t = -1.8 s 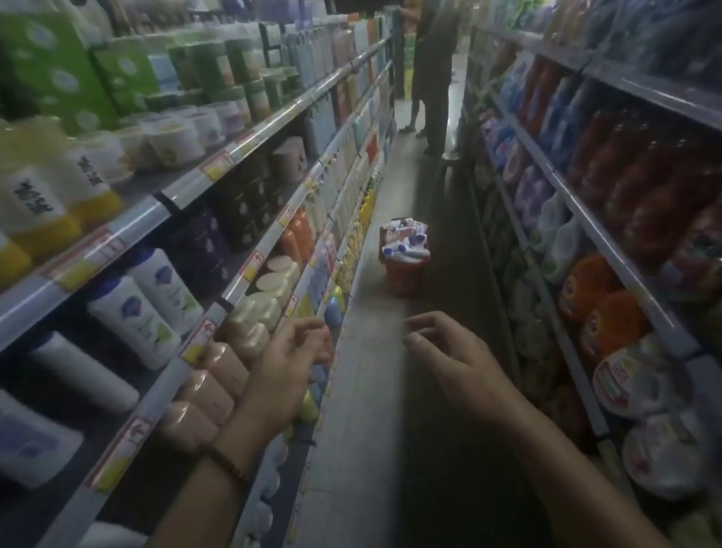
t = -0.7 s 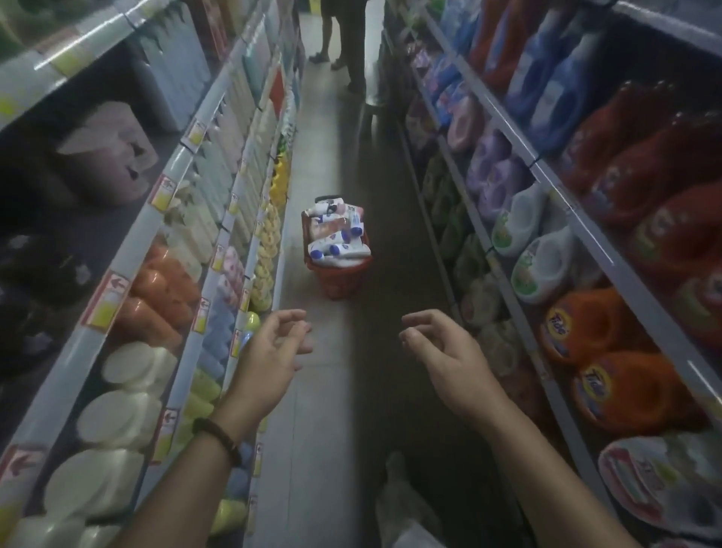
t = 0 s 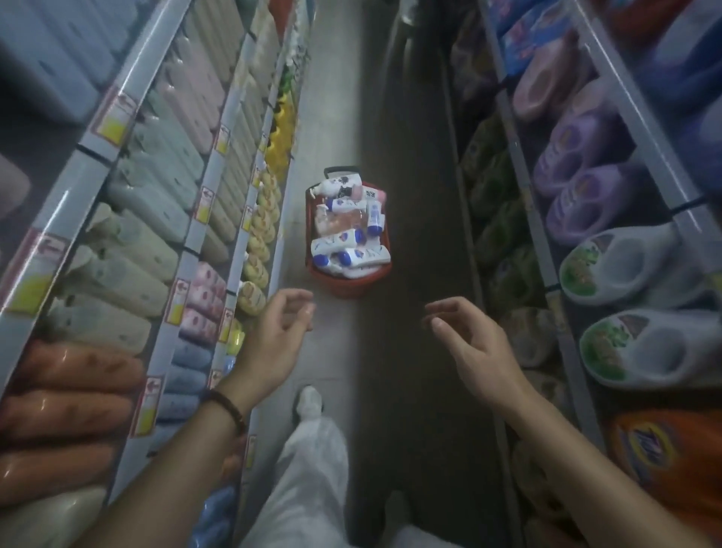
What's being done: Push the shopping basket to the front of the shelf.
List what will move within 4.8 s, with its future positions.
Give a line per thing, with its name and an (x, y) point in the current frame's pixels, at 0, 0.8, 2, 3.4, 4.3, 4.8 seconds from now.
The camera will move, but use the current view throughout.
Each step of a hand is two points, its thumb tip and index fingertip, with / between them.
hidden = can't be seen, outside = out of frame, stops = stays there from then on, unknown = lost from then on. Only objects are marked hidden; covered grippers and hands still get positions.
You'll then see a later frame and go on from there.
red shopping basket: (349, 237) (349, 237) (349, 240) (347, 319) (346, 383) (342, 424)
left hand: (309, 305)/(313, 299) (315, 239)/(313, 239) (310, 255)/(315, 259) (293, 347)/(300, 346) (289, 429)/(295, 429) (280, 485)/(285, 483)
right hand: (433, 318)/(428, 312) (393, 232)/(390, 232) (393, 251)/(391, 258) (391, 342)/(388, 351) (398, 430)/(397, 435) (398, 487)/(394, 495)

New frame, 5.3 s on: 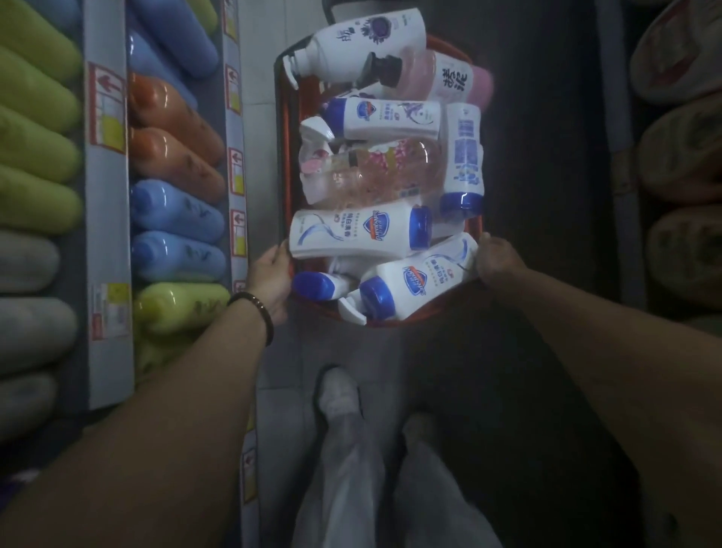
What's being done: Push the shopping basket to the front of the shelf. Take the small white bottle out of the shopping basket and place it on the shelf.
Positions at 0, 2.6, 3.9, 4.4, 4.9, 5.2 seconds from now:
red shopping basket: (384, 179) outside outside stops
small white bottle with blue cap: (463, 159) (463, 159) (463, 159) (463, 159) outside outside
left hand: (288, 242)/(303, 246) outside outside outside outside outside
right hand: (481, 239)/(476, 251) outside outside outside outside outside

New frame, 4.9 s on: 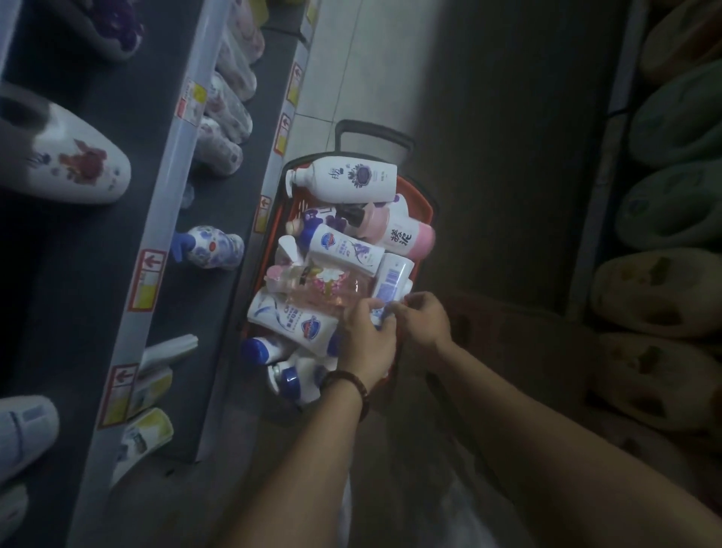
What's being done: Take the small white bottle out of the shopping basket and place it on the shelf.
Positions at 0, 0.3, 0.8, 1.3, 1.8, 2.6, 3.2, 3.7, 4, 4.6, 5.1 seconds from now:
left hand: (390, 308)/(382, 298) (383, 314)/(379, 302) (392, 325)/(381, 303) (361, 321)/(366, 248) unknown
right hand: (390, 306)/(401, 302) (378, 302)/(385, 308) (383, 305)/(386, 312) (398, 280)/(398, 304) unknown

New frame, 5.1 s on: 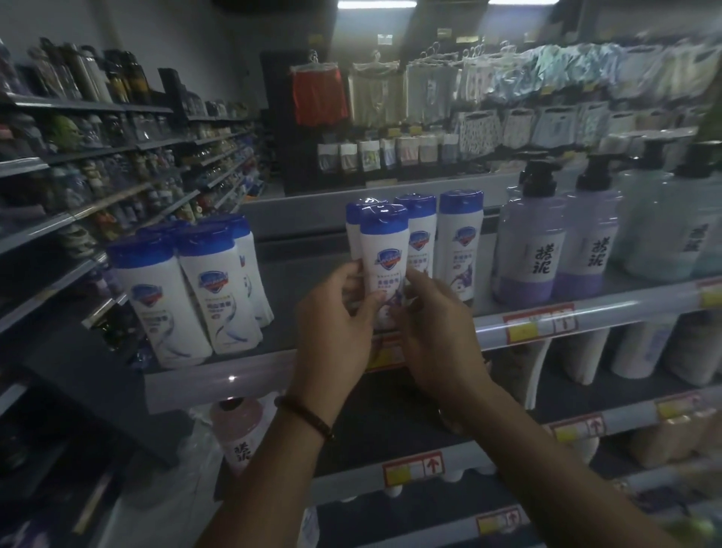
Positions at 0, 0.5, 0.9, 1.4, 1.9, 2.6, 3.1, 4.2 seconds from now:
left hand: (383, 289)/(367, 257) (381, 305)/(363, 264) (419, 329)/(402, 308) (575, 475)/(574, 451) outside outside outside outside
right hand: (396, 308)/(396, 270) (394, 313)/(401, 276) (462, 343)/(469, 329) (617, 485)/(618, 478) outside outside outside outside

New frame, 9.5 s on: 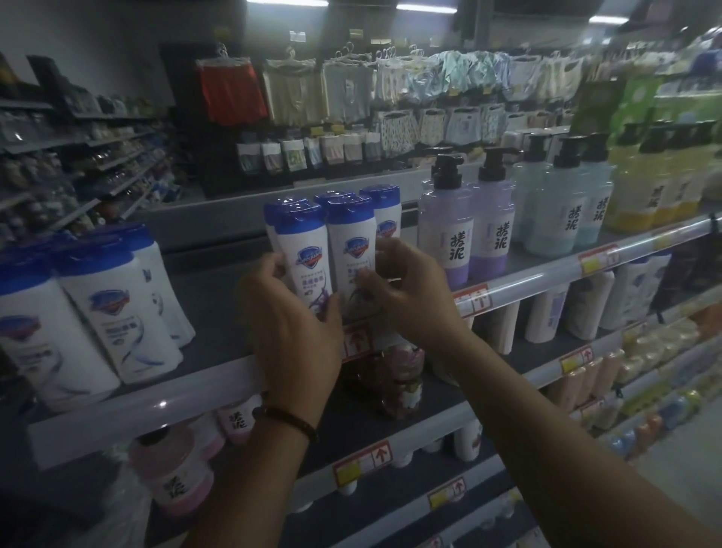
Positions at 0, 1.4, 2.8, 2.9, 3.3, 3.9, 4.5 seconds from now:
left hand: (338, 298)/(280, 256) (388, 310)/(367, 290) outside/(554, 534) outside/(543, 545) outside outside outside
right hand: (361, 272)/(366, 247) (408, 279)/(409, 275) outside outside outside outside outside

